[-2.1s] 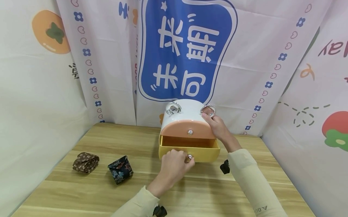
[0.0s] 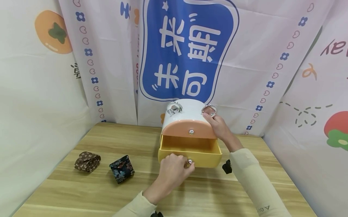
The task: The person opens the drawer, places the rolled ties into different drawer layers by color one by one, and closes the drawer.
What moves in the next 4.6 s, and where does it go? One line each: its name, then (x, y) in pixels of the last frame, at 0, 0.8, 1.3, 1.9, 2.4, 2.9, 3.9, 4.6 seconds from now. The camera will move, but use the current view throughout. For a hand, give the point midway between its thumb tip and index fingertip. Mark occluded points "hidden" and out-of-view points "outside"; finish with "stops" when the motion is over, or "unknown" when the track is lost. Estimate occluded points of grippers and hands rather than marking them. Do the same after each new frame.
left hand: (183, 166) (183, 167) (183, 170) (162, 169) (136, 159) (110, 146) (88, 152) (84, 161)

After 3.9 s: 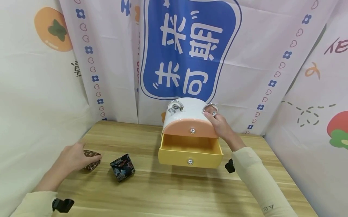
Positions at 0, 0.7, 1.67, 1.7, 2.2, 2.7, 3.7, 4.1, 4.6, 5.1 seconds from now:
brown patterned rolled tie: (91, 160) (89, 159) (88, 160) (89, 160) (89, 159) (90, 153) (100, 141) (107, 137) (117, 133) (125, 129)
left hand: (89, 150) (84, 159) (81, 159) (81, 159) (81, 157) (82, 152) (92, 140) (101, 136) (111, 133) (119, 129)

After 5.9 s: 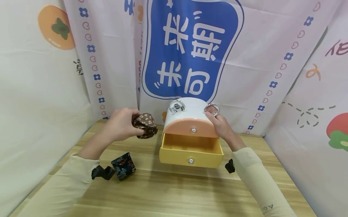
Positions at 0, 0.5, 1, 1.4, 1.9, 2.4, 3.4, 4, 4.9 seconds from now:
brown patterned rolled tie: (145, 125) (157, 125) (168, 127) (171, 129) (174, 131) (176, 134) (179, 138) (181, 139) (183, 141)
left hand: (139, 126) (150, 125) (160, 126) (165, 129) (168, 131) (171, 134) (173, 138) (175, 140) (177, 142)

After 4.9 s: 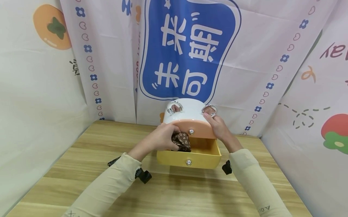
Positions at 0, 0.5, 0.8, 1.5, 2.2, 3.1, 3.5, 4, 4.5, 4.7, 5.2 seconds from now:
left hand: (175, 143) (176, 145) (176, 145) (177, 145) (177, 146) (178, 148) (180, 148) (178, 146) (177, 142) (178, 148) (182, 166)

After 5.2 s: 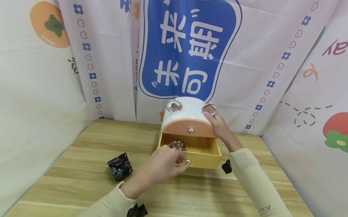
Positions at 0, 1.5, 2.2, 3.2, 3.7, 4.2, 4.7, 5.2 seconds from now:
yellow drawer: (189, 157) (189, 156) (189, 152) (189, 145) stops
left hand: (182, 165) (182, 167) (181, 160) (182, 152) (182, 150) stops

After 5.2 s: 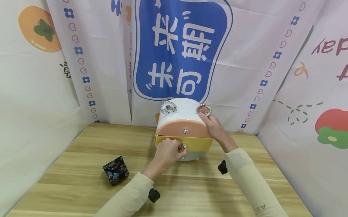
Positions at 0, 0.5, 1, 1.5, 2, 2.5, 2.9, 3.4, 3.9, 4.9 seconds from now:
left hand: (176, 151) (176, 150) (176, 158) (175, 161) (178, 159) (177, 158) (177, 158) (178, 158) (177, 158) (177, 161)

